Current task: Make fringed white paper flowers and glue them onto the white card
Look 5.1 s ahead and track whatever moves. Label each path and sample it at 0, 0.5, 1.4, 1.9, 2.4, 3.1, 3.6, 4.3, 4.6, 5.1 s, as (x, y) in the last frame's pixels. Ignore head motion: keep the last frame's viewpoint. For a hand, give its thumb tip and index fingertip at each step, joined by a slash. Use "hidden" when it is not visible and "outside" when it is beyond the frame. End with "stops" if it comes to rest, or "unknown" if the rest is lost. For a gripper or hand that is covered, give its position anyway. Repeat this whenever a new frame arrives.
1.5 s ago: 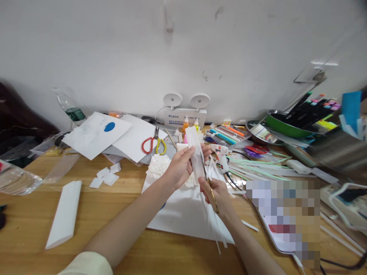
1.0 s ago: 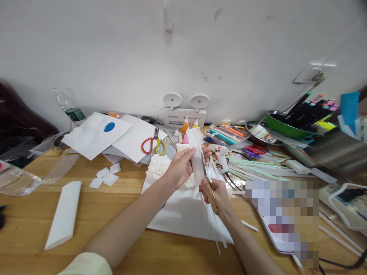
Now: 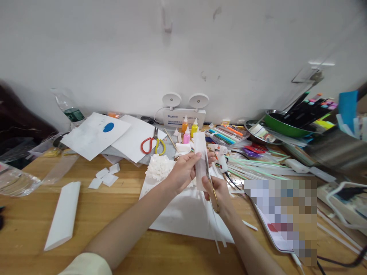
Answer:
folded white paper strip: (201, 159) (200, 159) (199, 158) (200, 163) (203, 167) (202, 167) (202, 170) (204, 172) stops
left hand: (203, 153)/(211, 150) (202, 154)/(211, 150) (202, 152)/(210, 150) (200, 151)/(210, 149) (206, 155)/(215, 153) (205, 154)/(215, 152) (203, 151)/(214, 151) (207, 153)/(215, 153) (205, 151)/(213, 150) (210, 156)/(218, 157)

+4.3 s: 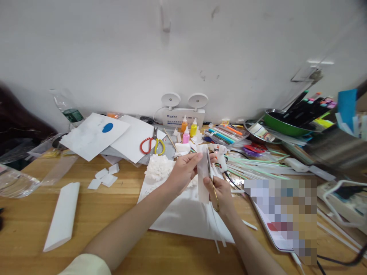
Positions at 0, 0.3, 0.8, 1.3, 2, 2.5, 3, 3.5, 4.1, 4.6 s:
gold-handled scissors: (212, 182) (210, 182) (212, 182) (212, 182) (209, 180) (202, 187) stops
folded white paper strip: (203, 172) (201, 173) (202, 174) (202, 174) (186, 158) (171, 144) (174, 147) stops
left hand: (206, 153)/(214, 152) (204, 151)/(212, 150) (209, 156)/(217, 157) (207, 154)/(216, 156) (183, 139)/(191, 136) (161, 128)/(167, 122) (165, 130)/(172, 126) stops
right hand: (202, 177)/(209, 191) (201, 177)/(209, 192) (204, 176)/(209, 193) (203, 176)/(210, 192) (200, 176)/(199, 185) (192, 188)/(195, 194) (190, 189)/(197, 196) (190, 188)/(196, 195) (190, 187)/(203, 197) (191, 187)/(201, 199)

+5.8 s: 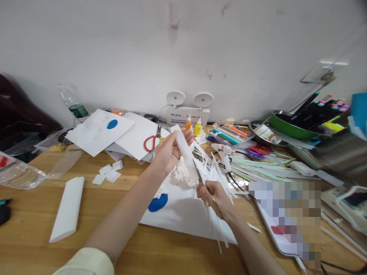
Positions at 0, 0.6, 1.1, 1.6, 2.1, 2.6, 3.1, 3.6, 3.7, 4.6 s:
gold-handled scissors: (206, 190) (206, 191) (207, 190) (207, 190) (207, 187) (209, 188) (211, 188) (211, 185) (211, 185) (214, 184)
folded white paper strip: (184, 150) (188, 150) (188, 150) (186, 149) (187, 149) (194, 148) (200, 154) (201, 156) (201, 156) (206, 161)
left hand: (178, 132)/(185, 128) (184, 135)/(192, 132) (183, 135)/(191, 133) (182, 134)/(189, 130) (182, 133)/(188, 130) (193, 140)/(199, 134) (200, 147)/(207, 141) (201, 148)/(209, 142) (201, 148)/(209, 142) (208, 153)/(216, 153)
right hand: (199, 187)/(199, 199) (199, 186)/(199, 198) (199, 187)/(200, 198) (198, 186)/(204, 199) (197, 185)/(205, 197) (199, 181)/(203, 195) (202, 180)/(202, 193) (203, 180)/(207, 195) (203, 179)/(207, 194) (207, 178)/(209, 193)

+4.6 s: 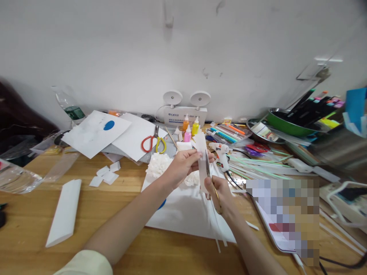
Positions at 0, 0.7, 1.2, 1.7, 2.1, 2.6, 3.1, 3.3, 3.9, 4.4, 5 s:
gold-handled scissors: (212, 183) (211, 182) (210, 181) (214, 181) (212, 180) (211, 180) (213, 180) (213, 180) (212, 179) (216, 176) (220, 174)
folded white paper strip: (202, 160) (203, 161) (201, 161) (204, 169) (203, 171) (201, 171) (203, 174) (203, 174) (195, 162) (191, 155) (190, 157)
left hand: (205, 153)/(213, 152) (205, 150)/(213, 153) (203, 148)/(212, 151) (212, 156)/(215, 164) (211, 155)/(216, 161) (208, 151)/(214, 156) (212, 156)/(218, 163) (212, 156)/(219, 164) (194, 143)/(201, 146) (185, 139)/(196, 140) (189, 141)/(195, 142)
right hand: (204, 177)/(207, 192) (202, 177)/(210, 191) (202, 177)/(209, 192) (205, 177)/(210, 194) (204, 176)/(209, 193) (201, 177)/(209, 193) (205, 177)/(210, 193) (204, 176)/(210, 192) (203, 176)/(209, 192) (202, 175)/(203, 179) (206, 171)/(206, 178)

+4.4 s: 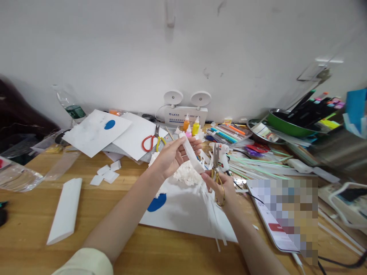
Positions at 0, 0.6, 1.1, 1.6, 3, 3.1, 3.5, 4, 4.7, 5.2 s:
gold-handled scissors: (216, 176) (221, 174) (220, 175) (208, 181) (203, 184) (203, 184) (204, 184) (204, 184) stops
folded white paper strip: (192, 154) (191, 156) (198, 164) (185, 145) (184, 147) (184, 147) (185, 147) (185, 147) (187, 147) (193, 151)
left hand: (186, 138)/(197, 139) (189, 141)/(196, 141) (196, 144)/(204, 144) (186, 138)/(194, 136) (189, 142)/(196, 140) (188, 142)/(196, 141) (189, 142)/(196, 141) (189, 142)/(196, 140) (191, 142)/(198, 141) (196, 147)/(205, 146)
right hand: (202, 175)/(203, 179) (207, 171)/(206, 177) (203, 173)/(205, 182) (197, 179)/(197, 185) (192, 183)/(196, 192) (192, 183)/(196, 191) (193, 182)/(196, 190) (194, 180)/(198, 194) stops

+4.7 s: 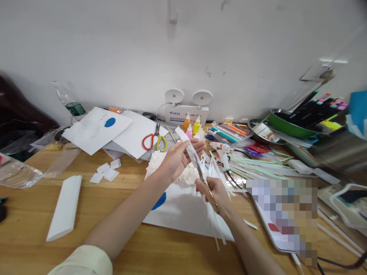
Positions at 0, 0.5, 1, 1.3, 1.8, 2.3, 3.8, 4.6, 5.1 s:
folded white paper strip: (188, 146) (194, 150) (195, 156) (194, 150) (194, 149) (194, 145) (193, 144) (192, 144) (196, 147)
left hand: (192, 141)/(199, 140) (197, 147)/(206, 145) (196, 149)/(207, 148) (197, 147)/(207, 146) (198, 147)/(208, 145) (200, 147)/(209, 146) (197, 145)/(206, 145) (196, 143)/(206, 143) (199, 146)/(209, 146)

